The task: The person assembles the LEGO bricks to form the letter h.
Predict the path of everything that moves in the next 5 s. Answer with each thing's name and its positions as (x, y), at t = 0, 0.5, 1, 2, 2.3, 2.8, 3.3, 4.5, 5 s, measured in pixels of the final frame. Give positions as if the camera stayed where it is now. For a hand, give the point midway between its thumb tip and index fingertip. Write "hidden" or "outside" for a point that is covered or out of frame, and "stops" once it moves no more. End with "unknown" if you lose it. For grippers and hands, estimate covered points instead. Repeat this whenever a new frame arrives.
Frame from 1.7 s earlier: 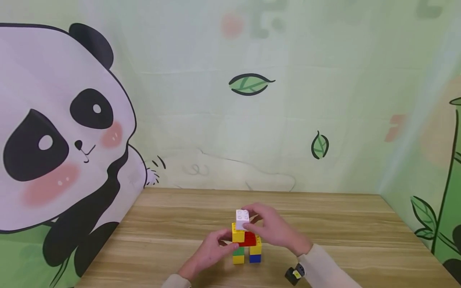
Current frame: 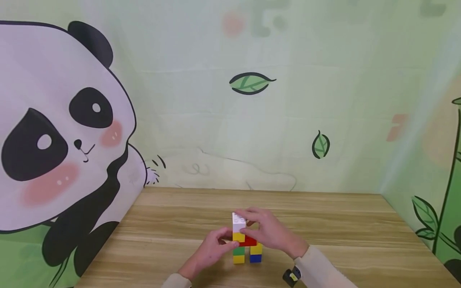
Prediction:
right hand: (233, 216) (233, 215) (234, 215) (233, 215) (233, 216) (232, 216) (232, 216) (252, 230) (252, 234)

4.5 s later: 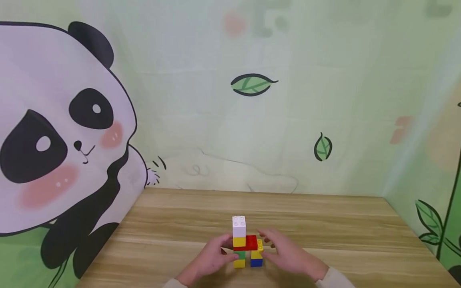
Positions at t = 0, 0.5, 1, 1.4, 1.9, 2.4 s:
white LEGO brick: (239, 226) (242, 219) (244, 211) (244, 210) (246, 210) (247, 214)
multicolored LEGO brick structure: (246, 249) (248, 248) (251, 245) stops
left hand: (238, 238) (240, 236) (242, 231) (241, 229) (244, 230) (246, 234)

